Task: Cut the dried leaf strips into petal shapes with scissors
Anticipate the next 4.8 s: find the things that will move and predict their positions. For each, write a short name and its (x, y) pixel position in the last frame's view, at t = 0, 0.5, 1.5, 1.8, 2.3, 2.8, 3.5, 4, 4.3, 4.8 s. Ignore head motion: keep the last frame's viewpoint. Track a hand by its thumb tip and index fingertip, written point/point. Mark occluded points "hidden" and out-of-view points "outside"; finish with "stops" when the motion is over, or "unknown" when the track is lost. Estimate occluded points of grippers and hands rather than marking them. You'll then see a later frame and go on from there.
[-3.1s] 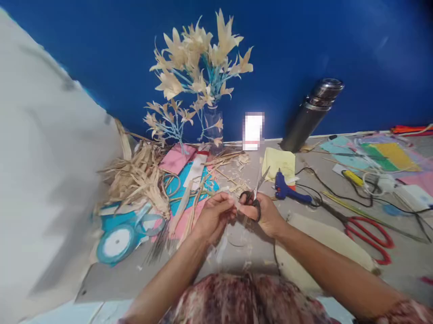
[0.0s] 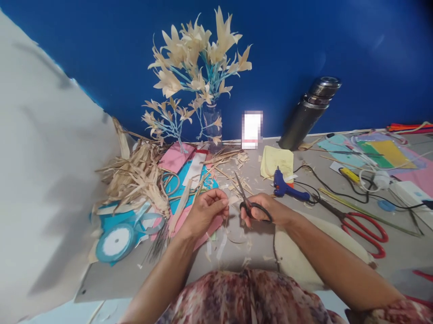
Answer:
small black-handled scissors: (245, 201) (245, 209) (245, 214) (245, 214) (247, 217) (257, 190) (241, 198) (235, 208) stops
small dried leaf petal piece: (231, 202) (223, 201) (222, 201) (222, 204) (223, 207) (237, 203) (230, 190) (224, 192) stops
left hand: (231, 199)/(227, 203) (224, 198)/(217, 191) (219, 200)/(210, 195) (220, 202)/(210, 197) (220, 204)/(210, 198) (236, 202)/(228, 196) (232, 194)/(229, 198) (228, 190)/(222, 195) stops
right hand: (253, 211)/(244, 218) (255, 221)/(251, 232) (252, 229)/(257, 234) (251, 231)/(256, 234) (251, 236)/(258, 236) (241, 204)/(243, 198) (241, 204)/(237, 217) (233, 220)/(239, 227) stops

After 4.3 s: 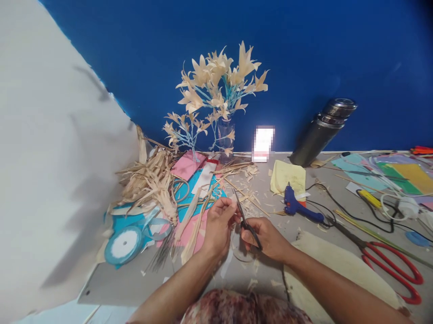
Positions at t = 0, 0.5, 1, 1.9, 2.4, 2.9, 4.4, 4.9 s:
small black-handled scissors: (244, 222) (244, 222) (245, 221) (273, 202) (268, 201) (257, 209) (259, 236) (258, 237)
small dried leaf petal piece: (234, 205) (233, 205) (233, 206) (255, 218) (249, 210) (242, 208) (236, 224) (236, 225)
left hand: (239, 203)/(232, 207) (237, 204)/(232, 208) (235, 205)/(231, 208) (256, 221)/(250, 223) (250, 214)/(245, 217) (240, 213)/(236, 213) (236, 226)/(231, 207) (235, 227)/(231, 209)
right hand: (240, 235)/(247, 245) (240, 235)/(248, 245) (240, 235)/(251, 248) (256, 212)/(257, 210) (257, 209)/(255, 214) (259, 220)/(251, 229) (266, 254)/(273, 262) (262, 257)/(274, 262)

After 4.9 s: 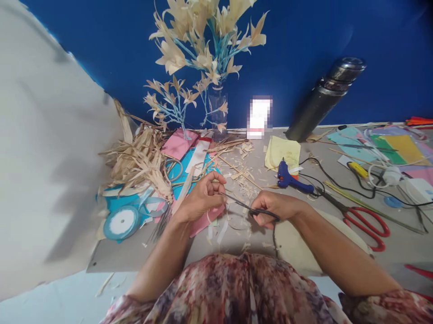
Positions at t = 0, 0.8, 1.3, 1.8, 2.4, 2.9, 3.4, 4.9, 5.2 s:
small black-handled scissors: (250, 209) (248, 191) (262, 178) (260, 179) (257, 176) (240, 197) (238, 186) (259, 170) (257, 173)
small dried leaf petal piece: (229, 199) (232, 191) (244, 193) (244, 191) (236, 181) (234, 184) (229, 166) hidden hidden
left hand: (228, 200)/(224, 184) (232, 191)/(224, 179) (244, 193)/(236, 188) (246, 194)/(241, 198) (239, 188)/(234, 188) (238, 188)/(234, 191) (228, 162)/(224, 164) unknown
right hand: (253, 225)/(264, 228) (247, 204)/(253, 210) (246, 194)/(246, 188) (246, 197)/(246, 189) (246, 188)/(249, 190) (240, 204)/(238, 203) (243, 193)/(243, 192) (260, 175)/(253, 179) (257, 178)/(251, 183)

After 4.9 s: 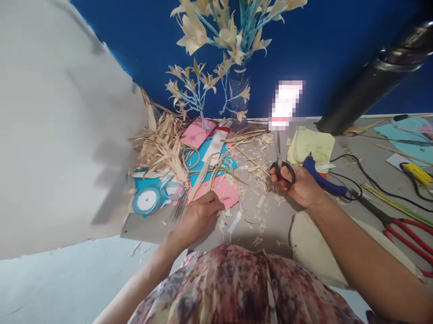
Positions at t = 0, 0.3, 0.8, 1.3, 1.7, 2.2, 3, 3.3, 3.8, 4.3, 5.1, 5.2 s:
small black-handled scissors: (279, 163) (277, 166) (272, 169) (266, 174) (268, 173) (267, 177) (279, 171) (274, 175) (283, 171) (282, 171) (262, 202) (262, 201)
wider pale dried leaf piece: hidden hidden hidden hidden (205, 181) (250, 190) (264, 194) (263, 189) (263, 188) (256, 186) (241, 190) (241, 190)
right hand: (280, 168)/(271, 173) (277, 172)/(269, 176) (270, 179)/(266, 181) (265, 187)/(264, 186) (266, 182)/(264, 185) (260, 201)/(256, 186) (272, 187)/(268, 184) (265, 194)/(263, 182) (277, 191)/(268, 180) (280, 191)/(268, 188) (275, 218)/(267, 224) (274, 218)/(268, 223)

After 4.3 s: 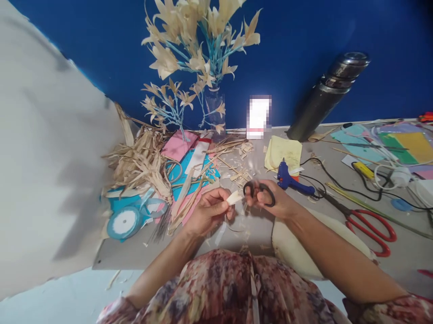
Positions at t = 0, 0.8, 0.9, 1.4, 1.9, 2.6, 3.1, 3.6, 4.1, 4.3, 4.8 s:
small black-handled scissors: (256, 181) (241, 211) (242, 211) (242, 211) (242, 214) (237, 197) (236, 200) stops
wider pale dried leaf piece: (234, 197) (221, 203) (221, 202) (220, 203) (218, 206) (221, 175) (223, 179) (223, 179) (222, 181) stops
left hand: (229, 205)/(228, 207) (218, 204)/(213, 205) (219, 203)/(213, 205) (217, 203)/(213, 204) (214, 205)/(209, 206) (229, 185)/(222, 187) (228, 185)/(223, 188) (228, 186)/(223, 188) (226, 187)/(222, 189) stops
right hand: (255, 200)/(246, 197) (252, 226)/(248, 232) (251, 226)/(249, 231) (247, 227)/(252, 230) (244, 230)/(255, 230) (239, 209)/(236, 216) (239, 209)/(240, 220) (238, 210)/(242, 221) stops

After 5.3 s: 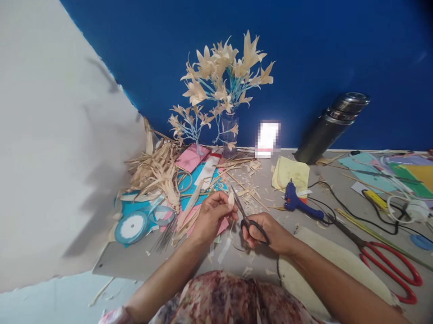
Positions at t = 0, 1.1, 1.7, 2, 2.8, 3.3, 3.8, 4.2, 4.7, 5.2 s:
small black-handled scissors: (246, 219) (249, 212) (265, 203) (269, 206) (249, 227) (250, 229) (251, 216) (249, 225) stops
wider pale dried leaf piece: (231, 199) (233, 205) (247, 214) (250, 220) (233, 217) (233, 216) (231, 207) stops
left hand: (234, 206)/(228, 206) (231, 206)/(228, 204) (247, 214)/(242, 218) (252, 222)/(248, 224) (230, 212)/(228, 215) (232, 213)/(226, 215) (227, 206)/(224, 210) stops
right hand: (250, 230)/(247, 241) (257, 220)/(249, 235) (249, 218)/(249, 210) (252, 220)/(252, 215) (261, 242)/(253, 249) (256, 244)/(262, 253) (258, 229)/(253, 241) (258, 239)/(255, 249) (257, 242)/(258, 250) (258, 243)/(260, 251)

